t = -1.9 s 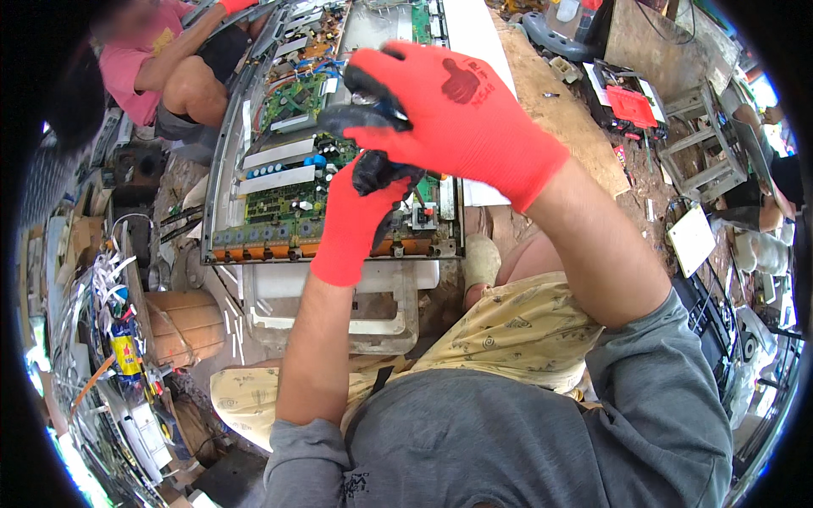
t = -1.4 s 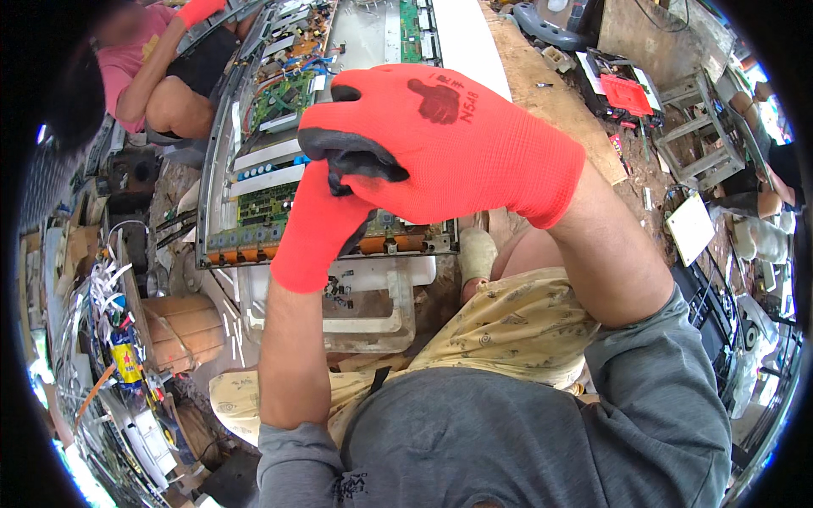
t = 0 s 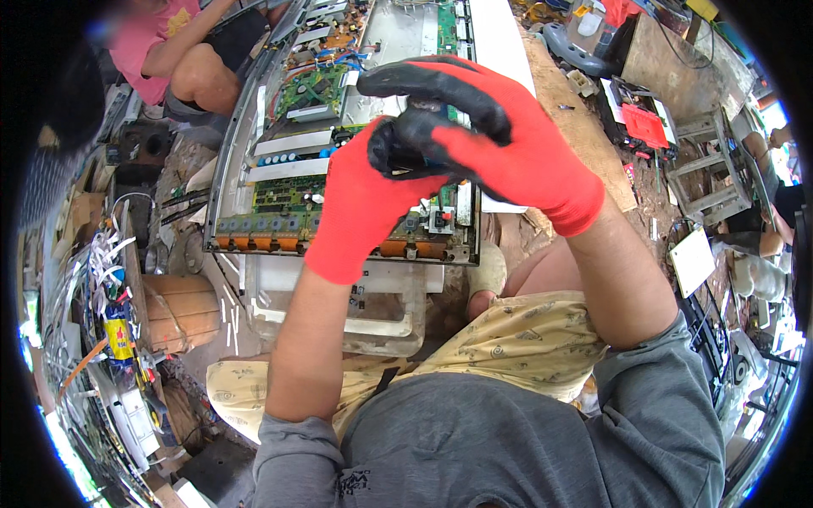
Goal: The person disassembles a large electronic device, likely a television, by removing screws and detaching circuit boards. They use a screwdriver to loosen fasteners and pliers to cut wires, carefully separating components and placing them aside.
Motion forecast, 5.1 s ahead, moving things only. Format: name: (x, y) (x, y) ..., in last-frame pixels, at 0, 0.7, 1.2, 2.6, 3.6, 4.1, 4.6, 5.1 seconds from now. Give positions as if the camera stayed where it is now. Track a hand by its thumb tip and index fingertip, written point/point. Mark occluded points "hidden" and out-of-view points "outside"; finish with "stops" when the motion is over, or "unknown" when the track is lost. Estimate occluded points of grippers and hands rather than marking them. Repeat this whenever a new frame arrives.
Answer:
blue-handled screwdriver: (422, 137) (384, 135) (396, 141) (430, 121) (424, 173) (426, 175) (422, 189) hidden
left hand: (441, 175)/(428, 139) (397, 184)/(393, 157) (419, 187)/(403, 157) (378, 233)/(383, 212) (421, 225)/(422, 198) (432, 221)/(431, 214) (425, 231)/(424, 218) (424, 234)/(419, 211)
right hand: (431, 134)/(396, 81) (400, 140)/(370, 78) (416, 153)/(383, 82) (433, 142)/(430, 103) (437, 196)/(426, 161) (437, 196)/(431, 167) (438, 212)/(425, 178) (397, 167)/(378, 151)

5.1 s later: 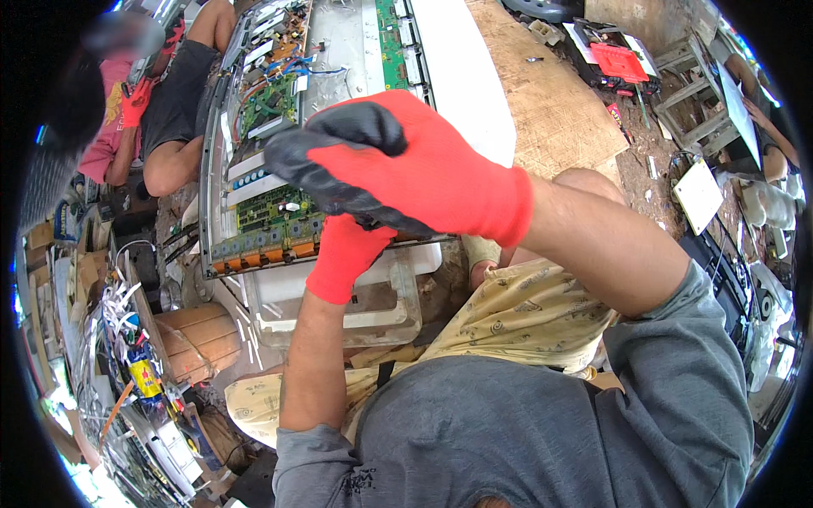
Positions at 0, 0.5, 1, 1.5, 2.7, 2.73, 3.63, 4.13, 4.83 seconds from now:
blue-handled screwdriver: hidden hidden hidden (345, 181) hidden hidden (332, 184) (331, 184) (340, 204)
left hand: (397, 218)/(387, 196) (378, 202)/(365, 182) (363, 204)/(340, 170) (382, 209)/(360, 164) (387, 203)/(366, 158) (384, 199)/(364, 156) (364, 231)/(349, 201) (375, 195)/(346, 170) (385, 186)/(357, 166)
right hand: (302, 169)/(296, 156) (313, 184)/(337, 127) (345, 205)/(297, 161) (346, 209)/(290, 166) (348, 196)/(296, 149) (343, 196)/(294, 150) (346, 199)/(297, 164) (407, 144)/(371, 119) (427, 136)/(386, 100)

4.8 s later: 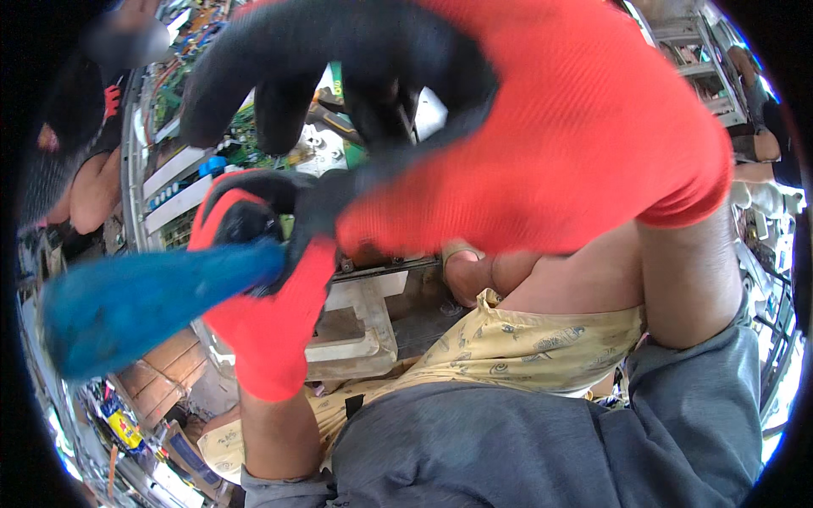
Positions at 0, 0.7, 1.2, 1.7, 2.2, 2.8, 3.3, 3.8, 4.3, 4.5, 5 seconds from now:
blue-handled screwdriver: (260, 264) (312, 239) (301, 187) (335, 175) (279, 163) (354, 79) (358, 83) (322, 39) (303, 33) (326, 31) (320, 32)
left hand: (327, 216)/(277, 193) (352, 245)/(326, 181) (364, 242)/(335, 212) (348, 256)/(323, 203) (329, 280)/(314, 257) (259, 326)/(236, 319) (351, 234)/(335, 180) (335, 272)/(327, 254) (315, 255)/(308, 243) (319, 257)/(303, 228) (364, 243)/(348, 209)

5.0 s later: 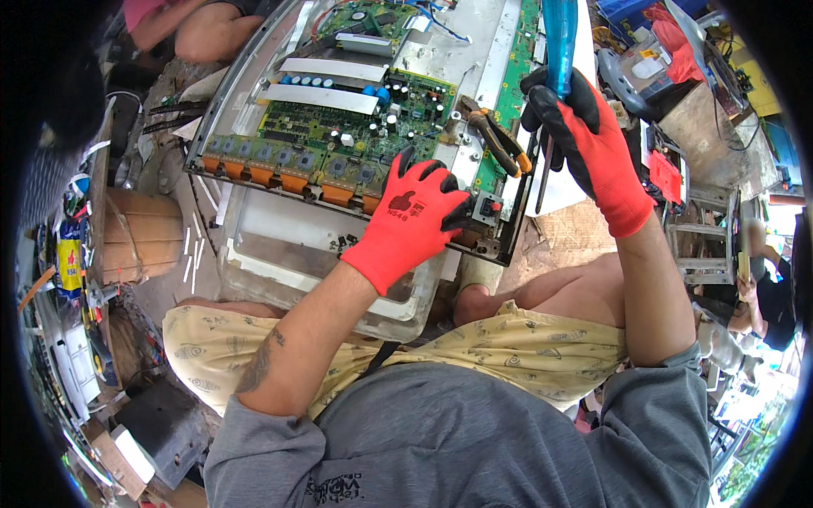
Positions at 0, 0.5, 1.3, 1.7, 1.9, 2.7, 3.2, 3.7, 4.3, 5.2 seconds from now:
blue-handled screwdriver: (558, 95) (558, 97) (524, 116) (500, 134) (502, 133) (501, 158) (505, 163) (509, 169) (526, 165) (522, 183)
left hand: (455, 228)/(461, 197) (446, 228)/(449, 210) (437, 214)/(442, 175) (465, 180)/(471, 158) (467, 177)/(475, 157) (467, 192)/(477, 172) (474, 186)/(474, 167) (481, 189)/(478, 171) (498, 190)/(495, 169) (481, 138)/(498, 122)
right hand: (544, 102)/(533, 78) (545, 107)/(535, 77) (514, 128)/(511, 89) (491, 150)/(489, 127) (494, 150)/(491, 125) (501, 166)/(502, 123) (539, 113)/(508, 87) (547, 64)/(508, 73) (548, 146)/(540, 141) (613, 208)/(550, 176)

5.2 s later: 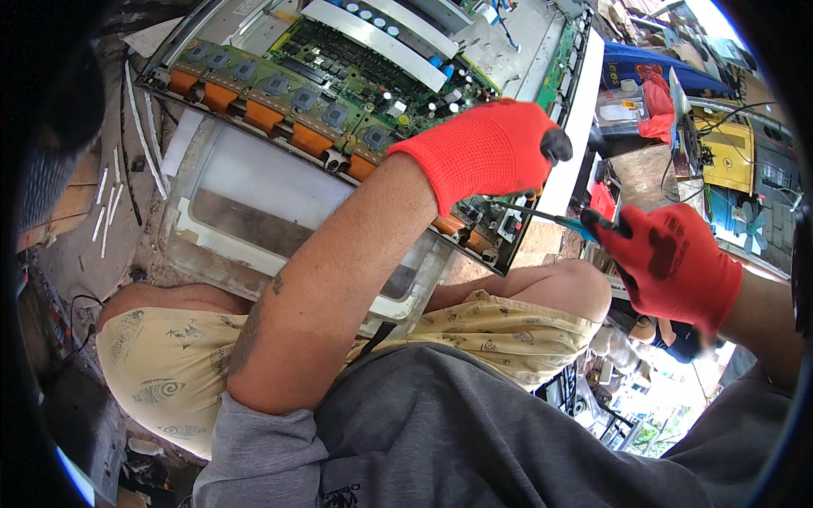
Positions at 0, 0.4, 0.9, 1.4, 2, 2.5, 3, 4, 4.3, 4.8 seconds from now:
blue-handled screwdriver: (568, 224) (589, 217) (585, 211) (590, 204) (590, 205) (615, 195) (597, 171) (570, 157) (541, 164) (534, 154)
left hand: (549, 172)/(559, 161) (563, 226)/(570, 204) (555, 223)/(556, 192) (522, 165)/(525, 129) (558, 198)/(567, 170) (533, 186)/(540, 162) (535, 189)/(535, 170) (508, 198)/(510, 169) (516, 197)/(515, 165) (505, 192)/(507, 161)
right hand: (632, 268)/(600, 232) (631, 238)/(633, 208) (632, 243)/(638, 213) (658, 272)/(656, 241) (633, 226)/(636, 193) (666, 290)/(672, 243) (638, 219)/(662, 166) (608, 219)/(622, 148) (560, 213)/(563, 170) (550, 196)/(555, 156)

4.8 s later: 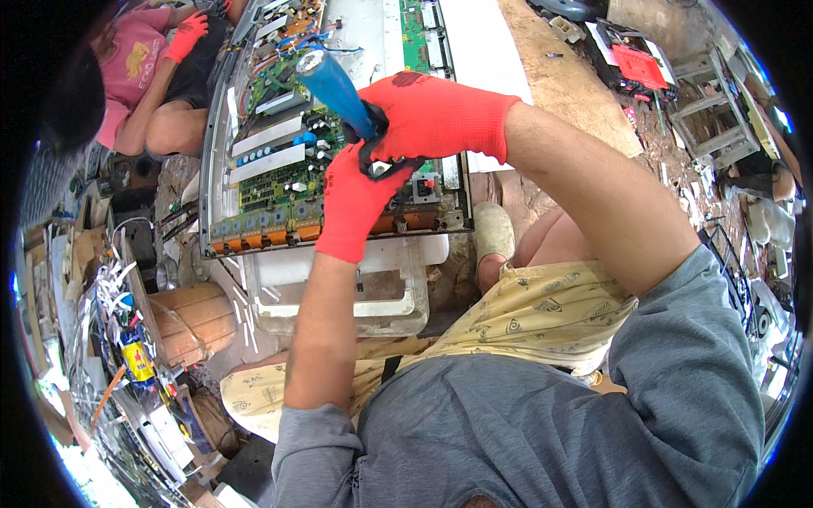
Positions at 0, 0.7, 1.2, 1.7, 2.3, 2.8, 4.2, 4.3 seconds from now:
blue-handled screwdriver: (367, 132) (391, 94) (386, 97) (392, 92) (419, 83) (413, 81) (418, 92) (419, 92)
left hand: (406, 166)/(388, 143) (390, 187)/(402, 169) (388, 182)/(396, 172) (392, 184)/(394, 173) (394, 183)/(395, 166) (373, 177)/(364, 153) (419, 212)/(423, 167) (418, 211)/(422, 168)
right hand: (375, 156)/(360, 124) (399, 115)/(379, 88) (390, 113)/(374, 93) (402, 110)/(382, 92) (427, 108)/(408, 88) (421, 104)/(411, 90) (423, 100)/(417, 86) (421, 100)/(415, 84)

